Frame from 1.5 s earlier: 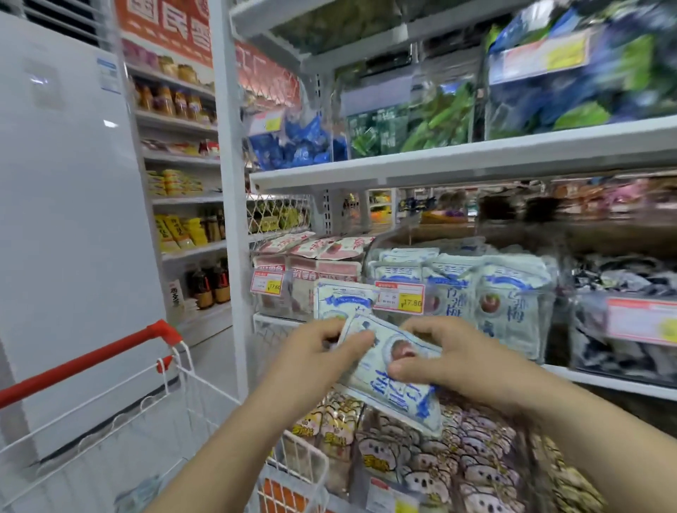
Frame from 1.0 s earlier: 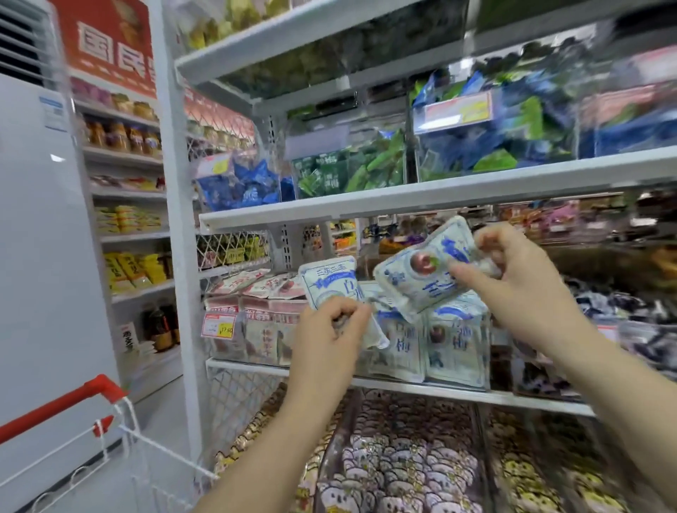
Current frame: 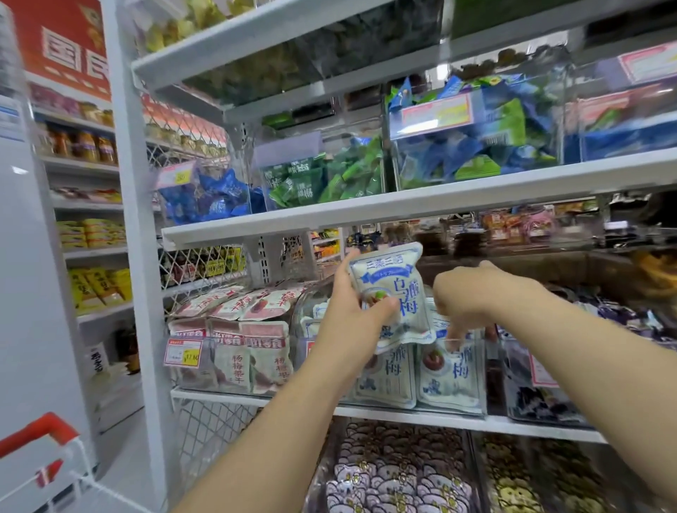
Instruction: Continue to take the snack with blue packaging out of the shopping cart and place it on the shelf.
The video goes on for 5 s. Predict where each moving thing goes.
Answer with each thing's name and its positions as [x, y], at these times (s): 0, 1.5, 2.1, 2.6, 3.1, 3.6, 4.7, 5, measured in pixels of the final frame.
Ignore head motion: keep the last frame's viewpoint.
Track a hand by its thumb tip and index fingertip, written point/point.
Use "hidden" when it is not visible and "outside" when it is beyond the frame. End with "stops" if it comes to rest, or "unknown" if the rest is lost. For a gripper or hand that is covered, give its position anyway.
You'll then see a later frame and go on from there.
blue and white plum snack packet: [449, 360] [453, 383] [453, 383] hidden hidden hidden hidden hidden
blue and white plum snack packet: [391, 297] [446, 304] [444, 334] [447, 362] [447, 368] [448, 375] [446, 370] [446, 370]
left hand: [392, 304]/[365, 254] [430, 333]/[412, 249] [428, 313]/[423, 281] [430, 325]/[416, 330] [424, 327]/[408, 346] [425, 327]/[427, 319] outside outside
right hand: [446, 351]/[461, 318] [441, 298]/[443, 281] [433, 320]/[457, 316] [436, 330]/[454, 327] [439, 324]/[464, 335] [426, 322]/[424, 325] outside outside

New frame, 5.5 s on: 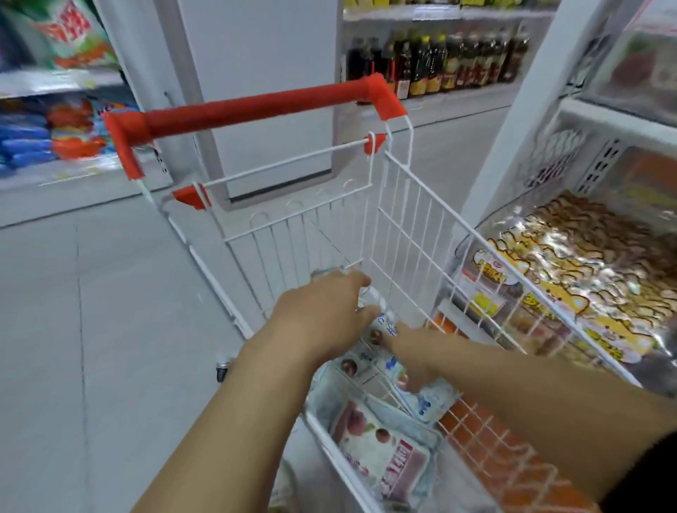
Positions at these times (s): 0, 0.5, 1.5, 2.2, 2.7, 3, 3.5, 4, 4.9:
blue and white plum snack packet: [418, 386] [398, 353] [426, 308] hidden hidden hidden hidden hidden hidden
blue and white plum snack packet: hidden hidden [386, 275] outside hidden hidden hidden hidden outside
left hand: [378, 302]/[371, 276] [360, 278]/[348, 253] [414, 283]/[388, 234] outside unknown
right hand: [410, 392]/[395, 349] [391, 364]/[377, 309] [404, 329]/[404, 265] unknown

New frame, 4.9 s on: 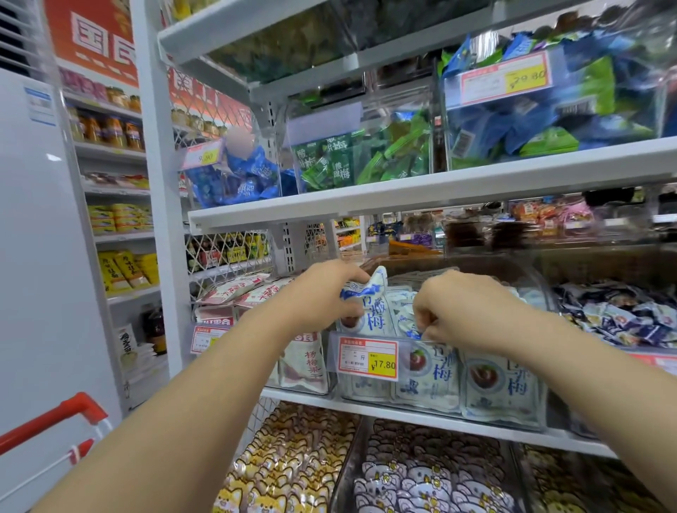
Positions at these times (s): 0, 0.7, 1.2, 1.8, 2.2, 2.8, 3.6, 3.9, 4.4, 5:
blue and white plum snack packet: [367, 314] [369, 320] [374, 331] [371, 333] [370, 331] [367, 335] hidden hidden hidden hidden
left hand: [365, 306]/[371, 278] [370, 309]/[365, 288] [371, 328]/[374, 304] [358, 312]/[351, 326] [355, 309]/[351, 323] [357, 318]/[351, 325] outside outside outside outside
right hand: [433, 330]/[430, 333] [371, 318]/[395, 302] [383, 330]/[411, 319] [375, 333]/[410, 325] [367, 331]/[408, 326] [373, 332]/[394, 329] outside outside outside outside

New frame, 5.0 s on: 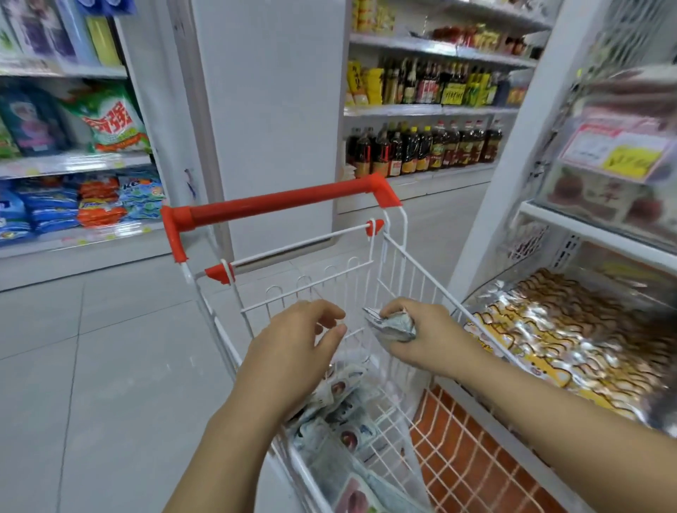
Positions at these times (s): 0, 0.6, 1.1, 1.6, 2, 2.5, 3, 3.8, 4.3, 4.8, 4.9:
blue and white plum snack packet: [391, 324] [520, 350] [533, 383] [582, 413] [544, 417] [494, 405] [318, 298] [330, 309] outside outside outside
blue and white plum snack packet: [387, 330] [463, 357] [454, 371] [523, 443] [464, 458] [438, 371] [287, 273] [298, 282] [609, 154] outside outside
blue and white plum snack packet: hidden hidden hidden hidden hidden hidden [342, 388] [396, 407] outside hidden hidden
left hand: [344, 322]/[346, 318] [563, 416]/[519, 354] [498, 446]/[499, 370] [576, 462]/[517, 395] [469, 496]/[468, 445] [504, 418]/[467, 371] [321, 308]/[295, 265] [337, 312]/[290, 244] outside/[648, 135] unknown
right hand: [384, 347]/[381, 323] [503, 436]/[545, 320] [535, 436]/[562, 341] [547, 401]/[545, 356] [502, 403]/[532, 375] [492, 337]/[509, 342] [356, 385]/[351, 371] [414, 380]/[399, 379] outside unknown

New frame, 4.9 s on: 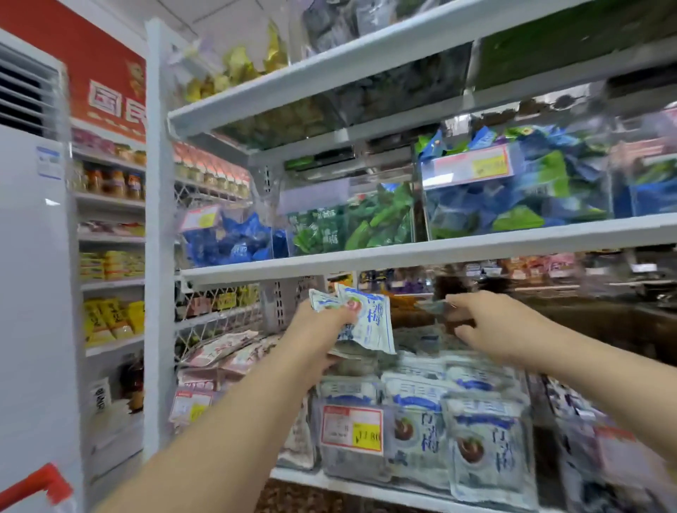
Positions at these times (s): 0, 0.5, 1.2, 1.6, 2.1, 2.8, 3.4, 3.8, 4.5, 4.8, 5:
blue and white plum snack packet: [367, 318] [417, 323] [407, 336] [409, 339] [407, 331] hidden hidden hidden hidden hidden hidden
blue and white plum snack packet: [328, 307] [407, 332] [393, 333] [399, 336] [397, 328] hidden hidden hidden hidden hidden hidden
blue and white plum snack packet: [439, 308] [462, 332] hidden hidden hidden hidden hidden hidden hidden hidden hidden
left hand: [369, 310]/[349, 307] [414, 314]/[413, 317] [390, 315]/[397, 313] [385, 333]/[387, 330] [397, 327]/[402, 319] outside outside outside outside outside outside
right hand: [458, 331]/[442, 316] [483, 337]/[470, 334] [416, 358]/[408, 327] [420, 355]/[418, 339] [407, 343]/[406, 326] outside outside outside outside outside outside

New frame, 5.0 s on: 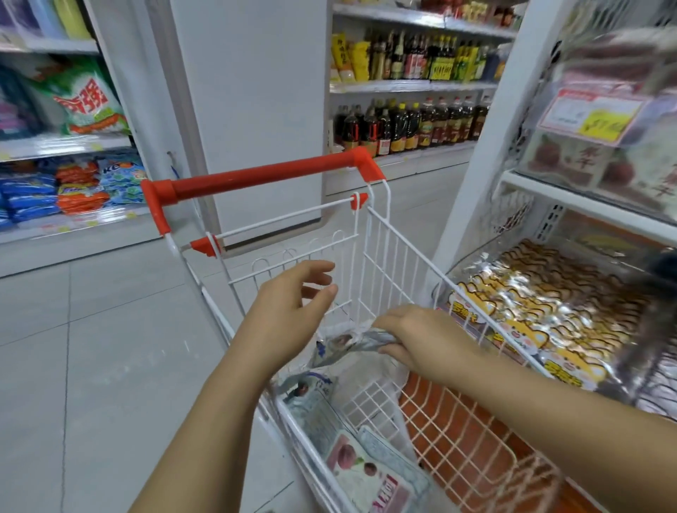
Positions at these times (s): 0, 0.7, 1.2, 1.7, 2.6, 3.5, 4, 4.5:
blue and white plum snack packet: [336, 347] [578, 262] outside outside hidden hidden hidden hidden
blue and white plum snack packet: [370, 340] outside outside outside hidden hidden hidden outside
left hand: [334, 285]/[339, 263] [559, 286]/[536, 242] outside outside outside unknown
right hand: [374, 350]/[375, 337] outside outside outside unknown

